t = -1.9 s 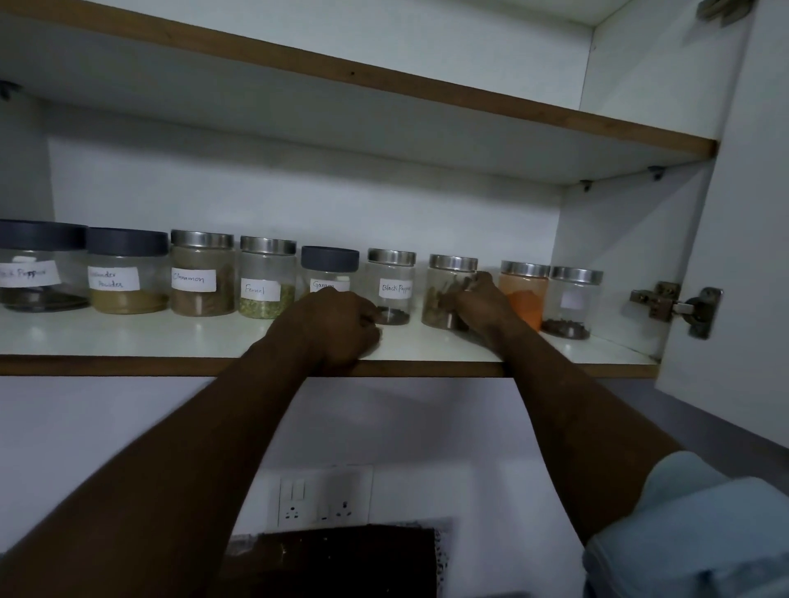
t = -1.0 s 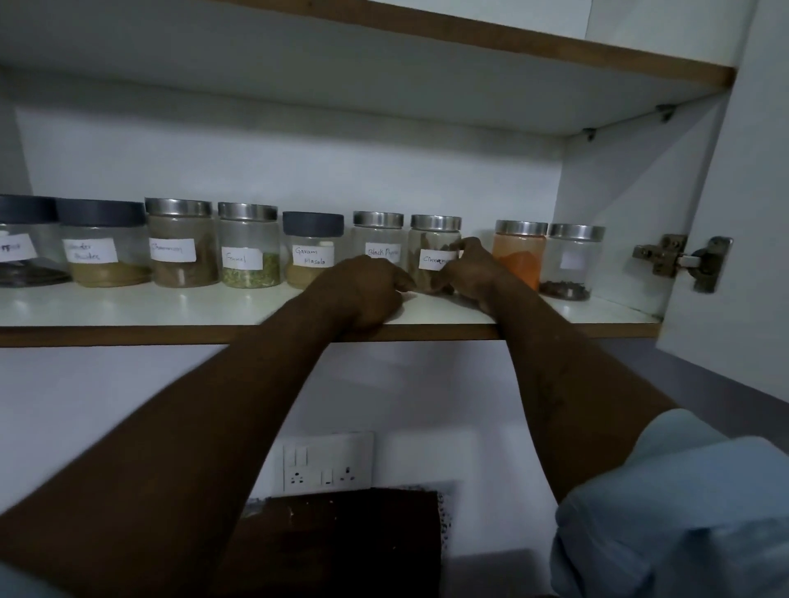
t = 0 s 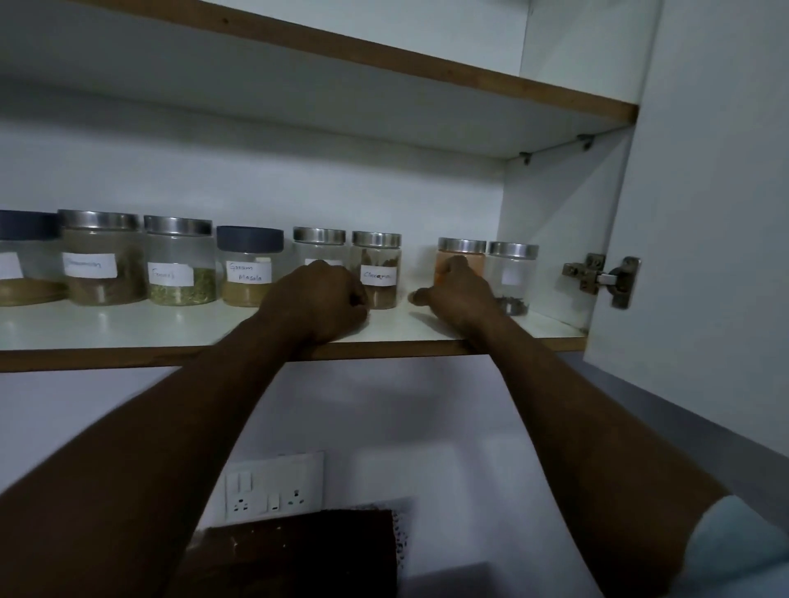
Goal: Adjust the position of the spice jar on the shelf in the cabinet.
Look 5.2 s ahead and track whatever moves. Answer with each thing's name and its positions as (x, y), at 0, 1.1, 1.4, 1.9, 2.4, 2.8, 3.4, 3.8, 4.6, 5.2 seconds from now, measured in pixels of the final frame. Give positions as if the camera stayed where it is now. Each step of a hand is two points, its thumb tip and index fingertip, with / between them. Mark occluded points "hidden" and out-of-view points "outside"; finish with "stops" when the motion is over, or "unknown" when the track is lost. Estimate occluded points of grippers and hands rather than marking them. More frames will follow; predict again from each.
steel-lidded jar of red chilli powder: (460, 269) (440, 275) (430, 272) stops
steel-lidded jar of cloves: (510, 279) (510, 279) (510, 279) (510, 279) (510, 279) (510, 279) (503, 277) (497, 276) (484, 277) (478, 275)
left hand: (367, 309)/(366, 308) (430, 305)/(421, 312) (421, 302)/(407, 308) (421, 309)/(415, 309) (423, 311)/(413, 306) (423, 312)/(409, 307) (428, 310)/(421, 304) (431, 311)/(435, 294) (430, 313)/(426, 312) (450, 312)/(458, 312)
right hand: (408, 295)/(437, 272) (412, 260)/(449, 239) (420, 274)/(439, 233) (420, 288)/(453, 246) (415, 285)/(452, 258) (416, 285)/(448, 258) (457, 238)/(485, 227) (477, 273)/(504, 240) (470, 285)/(506, 252) (456, 287)/(496, 259)

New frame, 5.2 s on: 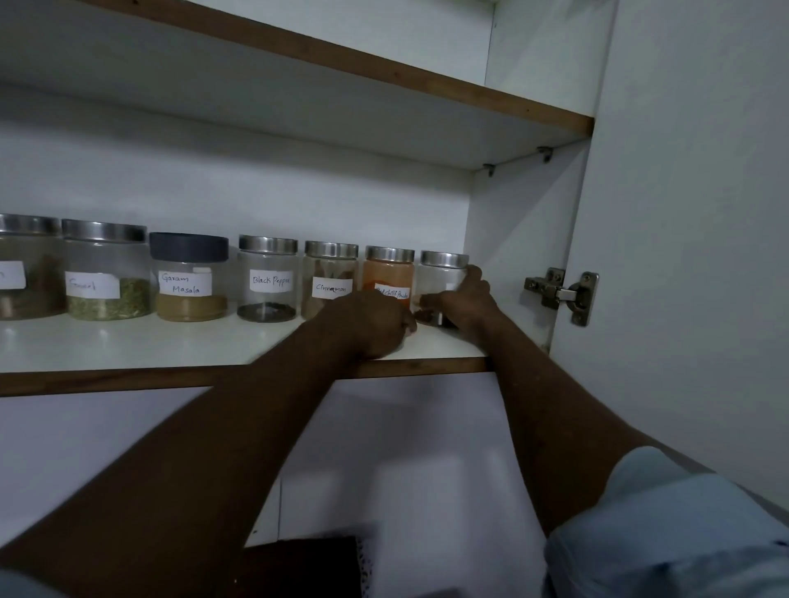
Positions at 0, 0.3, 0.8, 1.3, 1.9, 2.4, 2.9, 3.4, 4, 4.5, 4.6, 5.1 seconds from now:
left hand: (406, 328)/(417, 327) (414, 326)/(423, 324) (411, 329)/(419, 325) (409, 326)/(418, 321) (409, 323)/(407, 324) (393, 323)/(382, 317) (379, 325)/(371, 328) (379, 320)/(364, 323) (343, 314)/(331, 313) (345, 318)/(331, 313) (335, 321)/(322, 318) (276, 321)/(261, 324)
right hand: (417, 301)/(460, 272) (422, 308)/(459, 275) (419, 309)/(458, 279) (423, 296)/(474, 254) (423, 310)/(448, 246) (426, 276)/(457, 232) (372, 296)/(384, 240) (375, 290)/(398, 224) (318, 288)/(321, 230) (319, 292)/(326, 226) (324, 279)/(341, 215) (257, 285)/(263, 225)

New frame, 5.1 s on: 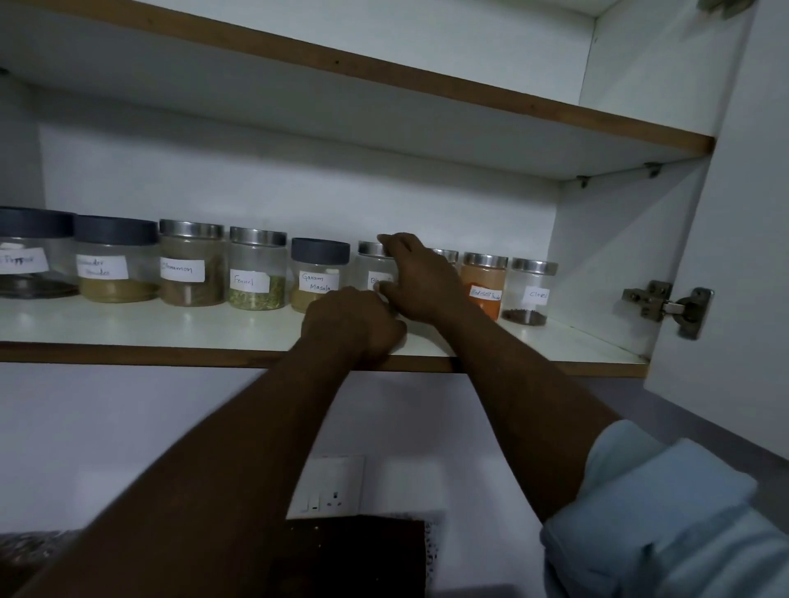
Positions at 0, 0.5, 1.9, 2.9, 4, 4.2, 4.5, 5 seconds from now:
grey-lidded jar of coriander powder: (118, 259) (118, 259) (118, 259) (118, 259) (118, 259) (102, 252) (86, 249) (10, 258)
left hand: (401, 319)/(382, 320) (397, 316)/(380, 310) (237, 312)/(225, 315) (177, 306)/(165, 307) (77, 297)/(63, 290) (75, 295)/(66, 297) (80, 294)/(66, 292) outside
right hand: (377, 286)/(383, 234) (370, 289)/(381, 229) (254, 269)/(268, 219) (206, 249)/(220, 193) (85, 239)/(111, 193) (90, 263)/(106, 229) (98, 264)/(113, 228) outside/(14, 190)

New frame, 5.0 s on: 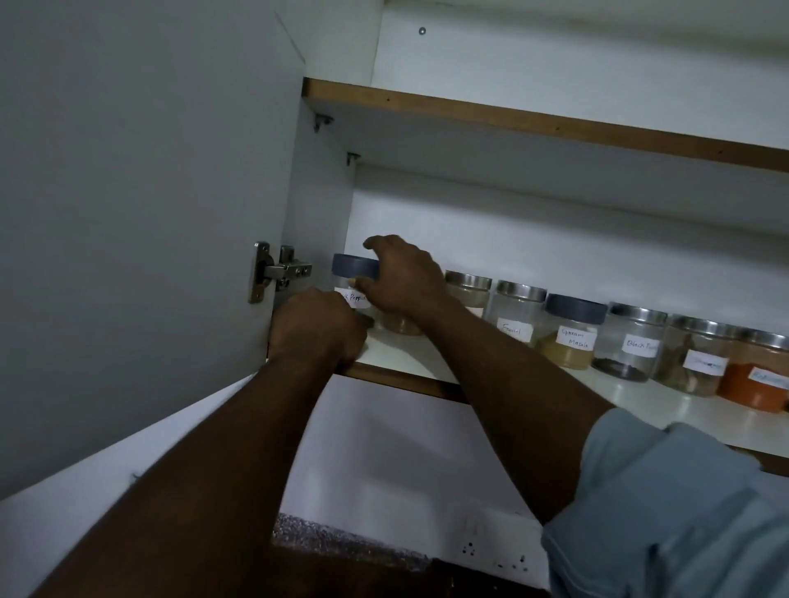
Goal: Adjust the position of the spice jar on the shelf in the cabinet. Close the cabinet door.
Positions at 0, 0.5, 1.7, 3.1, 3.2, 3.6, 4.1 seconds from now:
grey-lidded jar of black pepper: (354, 287) (348, 283) (366, 331) (366, 331) (366, 331) hidden hidden
left hand: (355, 318)/(332, 320) (358, 325)/(337, 321) (364, 340)/(350, 364) unknown
right hand: (355, 281)/(368, 246) (348, 292)/(357, 266) (366, 426)/(389, 353) unknown

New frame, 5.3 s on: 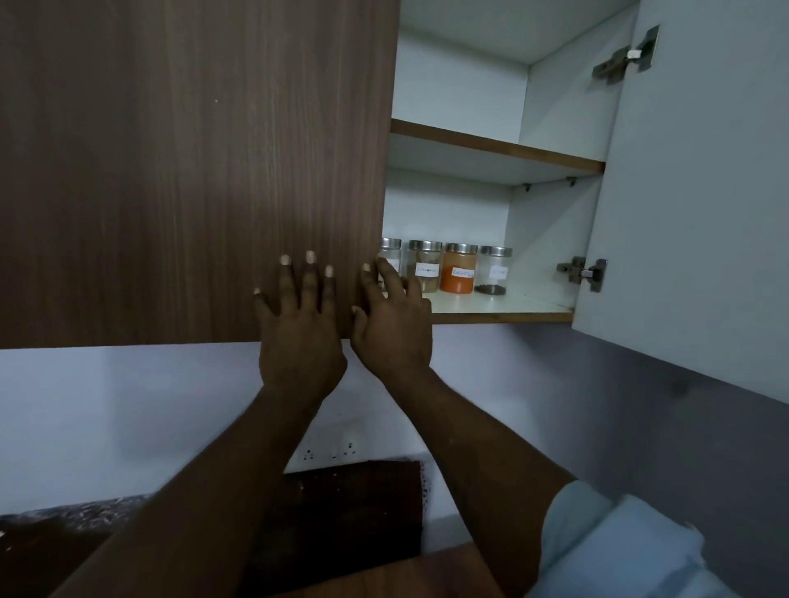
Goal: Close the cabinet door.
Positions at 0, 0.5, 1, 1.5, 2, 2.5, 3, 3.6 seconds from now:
wooden cabinet door with white inside: (197, 160) (423, 158) stops
wooden cabinet door with white inside: (697, 185) (697, 185) (697, 185) outside (781, 139) (633, 144) (536, 147) (550, 178)
left hand: (342, 334)/(321, 266) (423, 334)/(423, 283) (734, 367)/(778, 298) outside outside (722, 296)/(676, 193) (470, 303)/(453, 219) (398, 327)/(399, 266)
right hand: (358, 311)/(371, 270) (425, 321)/(432, 284) outside/(787, 313) outside outside (623, 389)/(670, 390) (424, 336)/(480, 284) (391, 331)/(414, 278)

